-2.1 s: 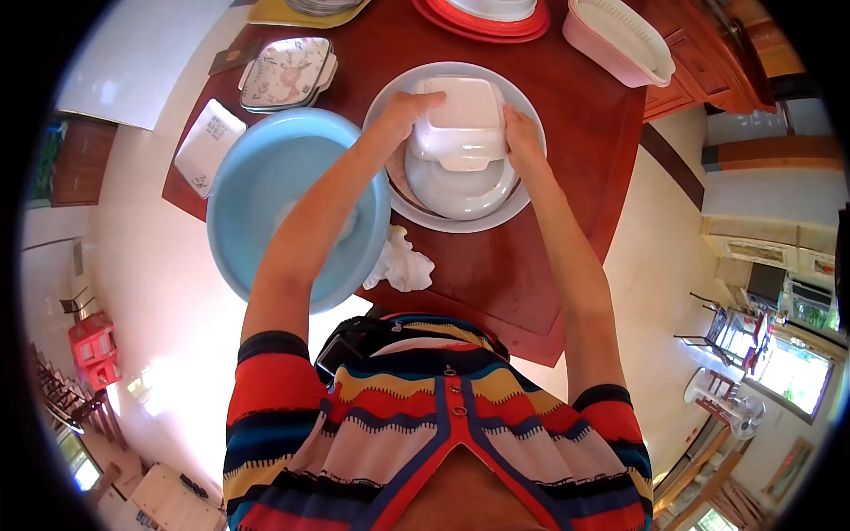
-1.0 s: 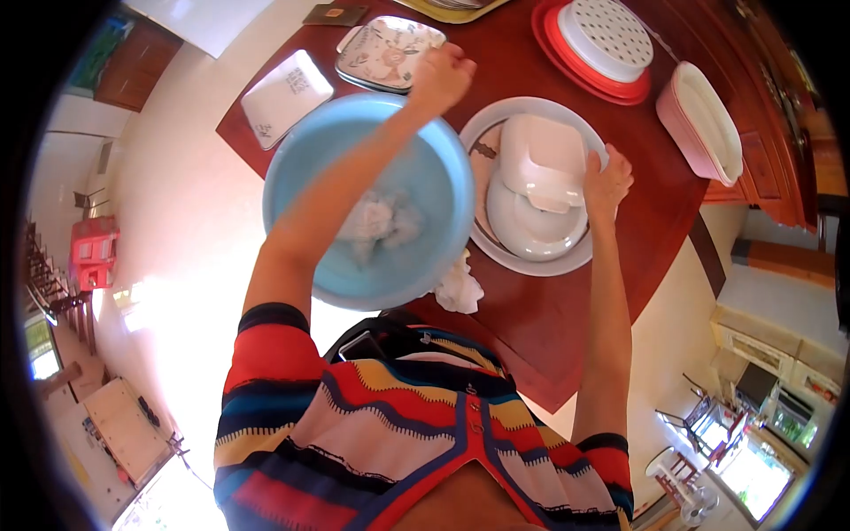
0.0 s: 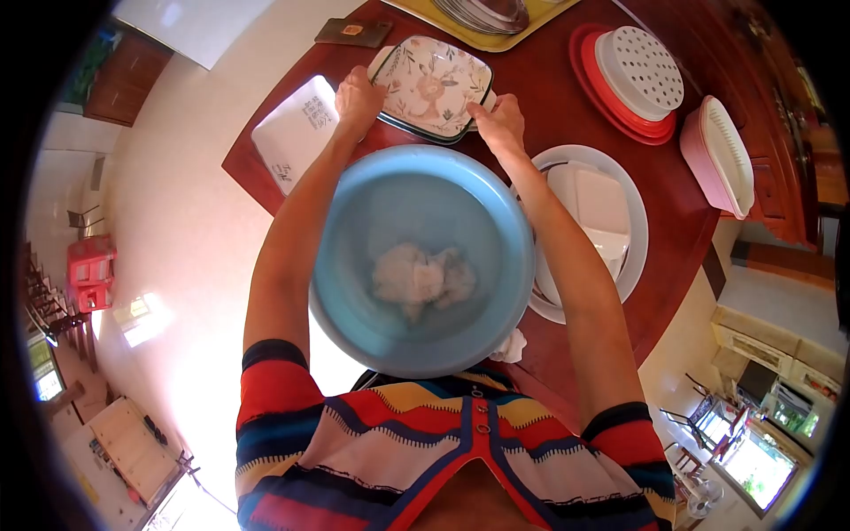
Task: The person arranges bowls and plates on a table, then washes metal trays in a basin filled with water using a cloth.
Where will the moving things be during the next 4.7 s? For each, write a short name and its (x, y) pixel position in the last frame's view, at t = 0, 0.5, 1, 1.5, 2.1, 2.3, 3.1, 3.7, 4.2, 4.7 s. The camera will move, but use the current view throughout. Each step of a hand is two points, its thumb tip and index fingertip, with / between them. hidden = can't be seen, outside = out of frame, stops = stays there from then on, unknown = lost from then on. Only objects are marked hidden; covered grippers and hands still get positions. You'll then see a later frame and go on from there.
floral square handled dish: (432, 85) (515, 101) (634, 259) (580, 240) (569, 232) (571, 233) (573, 243) stops
floral square handled dish: hidden (459, 124) (459, 124) (459, 124) (459, 124) (459, 124) (459, 124) (439, 97) (546, 121) (699, 335)
left hand: (384, 87)/(367, 78) (469, 70)/(458, 59) (649, 195)/(598, 204) (614, 238)/(571, 187) (594, 222)/(547, 172) (600, 226)/(551, 173) (450, 89)/(429, 78) (390, 98)/(379, 88) (430, 66)/(434, 63) (704, 234)/(672, 202)
right hand: (470, 103)/(493, 105) (607, 184)/(641, 140) (699, 303)/(681, 284) (642, 241)/(619, 237) (620, 229)/(603, 227) (620, 225)/(601, 224) (634, 239)/(644, 260) (479, 137)/(495, 130) (528, 173)/(549, 145) (730, 306)/(717, 281)

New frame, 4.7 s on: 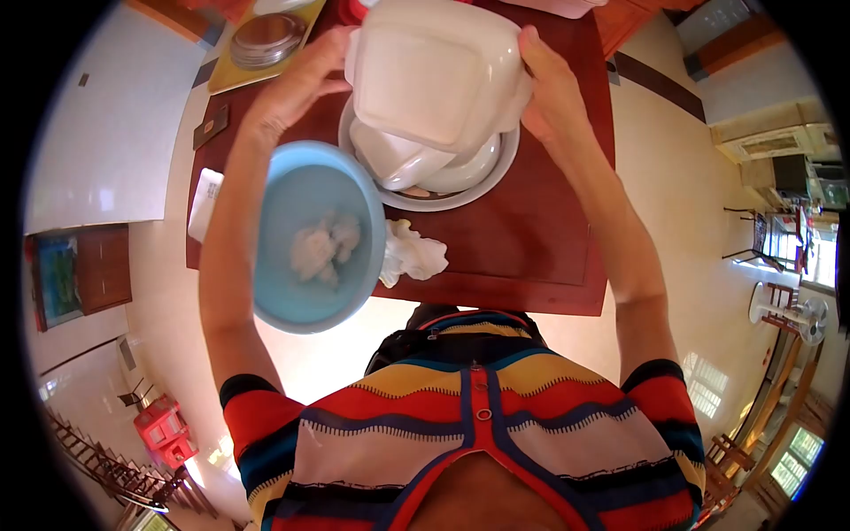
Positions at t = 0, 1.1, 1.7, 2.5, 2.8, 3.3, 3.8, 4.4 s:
floral square handled dish: (436, 74) (464, 105) (469, 105) (474, 110) (442, 71) stops
white rectangular plate: (206, 203) (206, 203) (206, 203) (206, 203) (206, 203) (220, 206) (199, 190) (434, 121)
left hand: (342, 26)/(367, 35) (471, 72)/(460, 66) (469, 72)/(458, 65) (478, 66)/(461, 52) (252, 74)/(250, 74) (208, 237)/(216, 248) (192, 224)/(195, 226) (339, 123)/(361, 160)
right hand: (523, 30)/(491, 30) (507, 121)/(493, 127) (509, 117)/(500, 132) (508, 124)/(507, 140) (506, 125)/(510, 140) (495, 137)/(506, 153) (469, 144)/(478, 156) (472, 134)/(528, 74)

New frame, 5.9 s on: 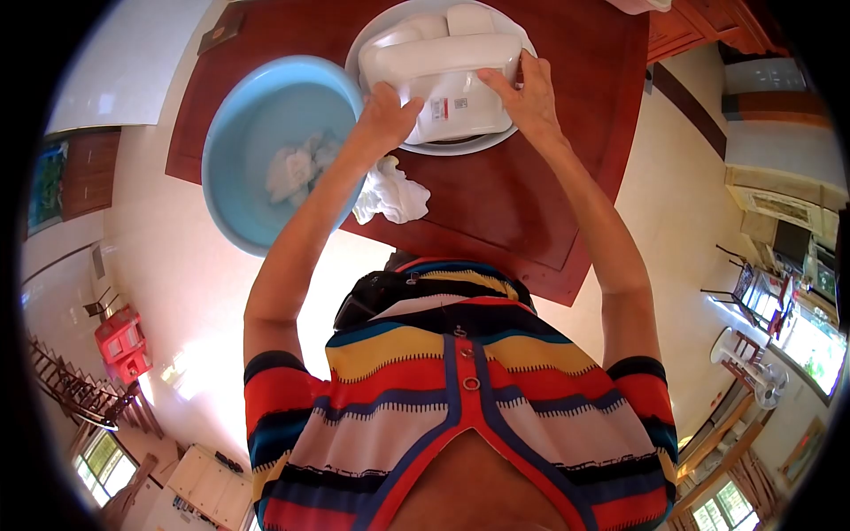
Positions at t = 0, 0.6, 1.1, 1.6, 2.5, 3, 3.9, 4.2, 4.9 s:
white rectangular plate: (442, 88) (444, 85) (459, 78) stops
large white round basin: (441, 77) (441, 77) (443, 74) (445, 73) (453, 70) (470, 75) (437, 84) stops
blue plastic basin: (286, 155) (286, 155) (286, 155) (286, 155) (286, 155) (286, 155) (286, 155) (246, 198) (274, 169)
white cloth with yellow trim: (393, 194) (393, 194) (393, 194) (393, 194) (393, 194) (393, 194) (393, 194) (307, 233) (355, 202)
left hand: (418, 99)/(386, 100) (417, 105)/(367, 76) (426, 163)/(403, 156) (403, 113)/(402, 118) (408, 109)/(417, 123) (413, 92)/(417, 105) (308, 167)/(323, 153) (168, 208)/(168, 198) (199, 207)/(207, 194)
right hand: (478, 77)/(510, 52) (475, 78)/(517, 53) (490, 134)/(502, 144) (491, 133)/(504, 140) (497, 139)/(508, 144) (489, 151)/(500, 160) (447, 158)/(455, 166) (308, 260)/(300, 249) (338, 214)/(336, 202)

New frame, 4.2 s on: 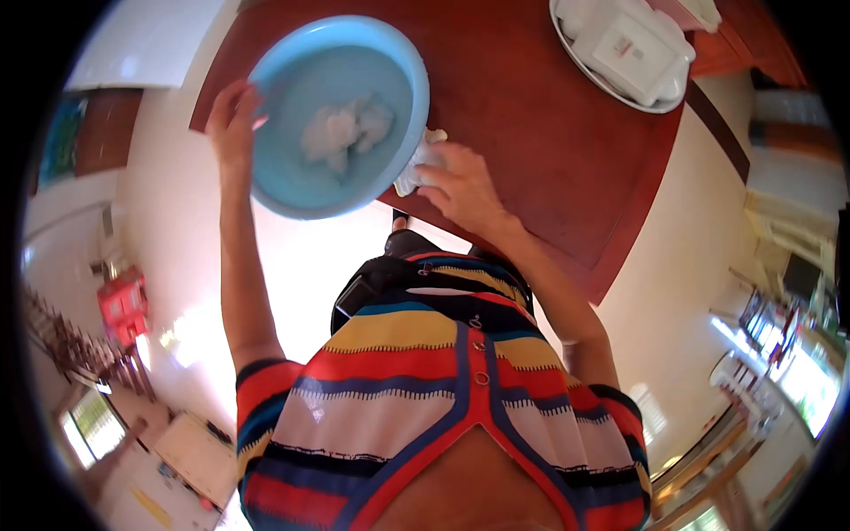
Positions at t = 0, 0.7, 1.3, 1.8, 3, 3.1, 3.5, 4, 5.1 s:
blue plastic basin: (335, 117) (363, 98) (360, 97) (360, 96) (517, 117) (517, 116) (539, 116) stops
white cloth with yellow trim: (421, 162) (488, 141) (448, 118) (420, 109) (601, 173) (605, 163) (576, 135) stops
left hand: (248, 90)/(247, 82) (274, 114)/(281, 107) (273, 124)/(280, 113) (272, 125)/(292, 108) (423, 105)/(436, 94) (424, 105)/(438, 95) (412, 82)/(408, 83) outside outside
right hand: (429, 188)/(423, 173) (476, 143)/(479, 128) (470, 89)/(455, 90) (398, 104)/(422, 96) (638, 160)/(637, 169) (643, 143)/(636, 152) (548, 80)/(565, 71) (316, 47)/(320, 31) (278, 63)/(283, 49)

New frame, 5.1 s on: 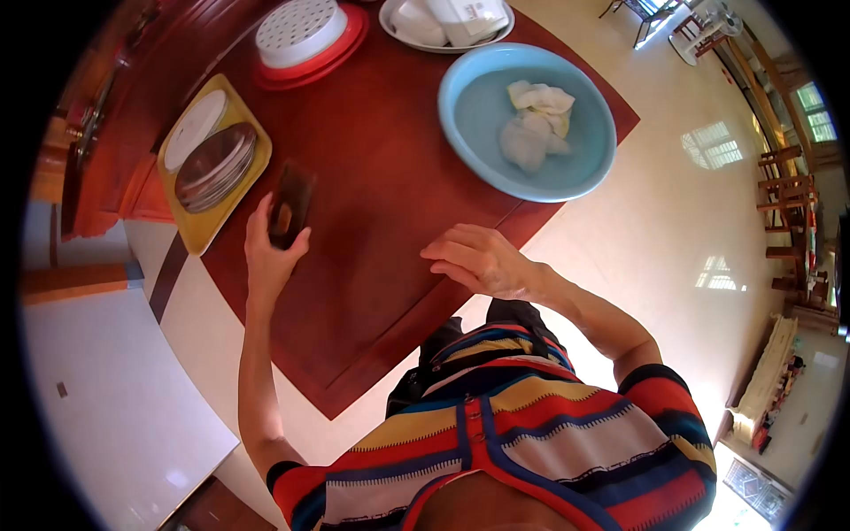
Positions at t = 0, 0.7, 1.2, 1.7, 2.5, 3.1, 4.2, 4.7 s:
dark brown phone: (291, 204) (568, 15) (542, 27) (542, 24) (528, 29) stops
yellow serving tray: (212, 162) (212, 162) (212, 162) (212, 162) (212, 162) (212, 162) (212, 162) (278, 203)
left hand: (304, 232)/(272, 194) (568, 30)/(555, 5) (543, 41)/(531, 20) (546, 43)/(534, 29) (250, 201)/(241, 187) (242, 196)/(239, 191) (290, 210)/(288, 206) (346, 235)/(346, 226)
right hand: (439, 269)/(434, 255) (642, 143)/(639, 135) (640, 136)/(639, 132) (629, 136)/(625, 130) (509, 216)/(499, 211) (431, 258)/(423, 251) (470, 262)/(464, 258) (504, 229)/(497, 225)

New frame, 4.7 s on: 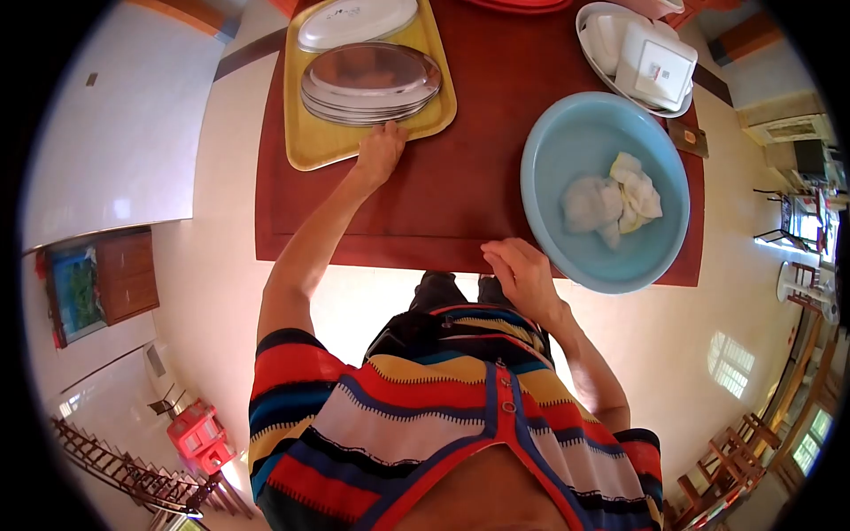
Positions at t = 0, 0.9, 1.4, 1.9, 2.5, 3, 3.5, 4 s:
oval steel plate: (372, 77) (368, 84) (373, 85) (374, 85) (364, 76) (536, 102) (619, 221) (607, 207)
left hand: (390, 144)/(396, 138) (309, 69)/(304, 68) (325, 69)/(317, 76) (322, 73)/(308, 75) (288, 62)/(292, 53) (433, 96)/(422, 34) (576, 234)/(600, 243) (560, 220)/(582, 233)
right hand: (494, 256)/(491, 249) (426, 104)/(441, 99) (423, 102)/(441, 101) (428, 100)/(440, 104) (437, 98)/(456, 90) (604, 187)/(612, 173) (648, 207)/(648, 187) (641, 208)/(638, 186)

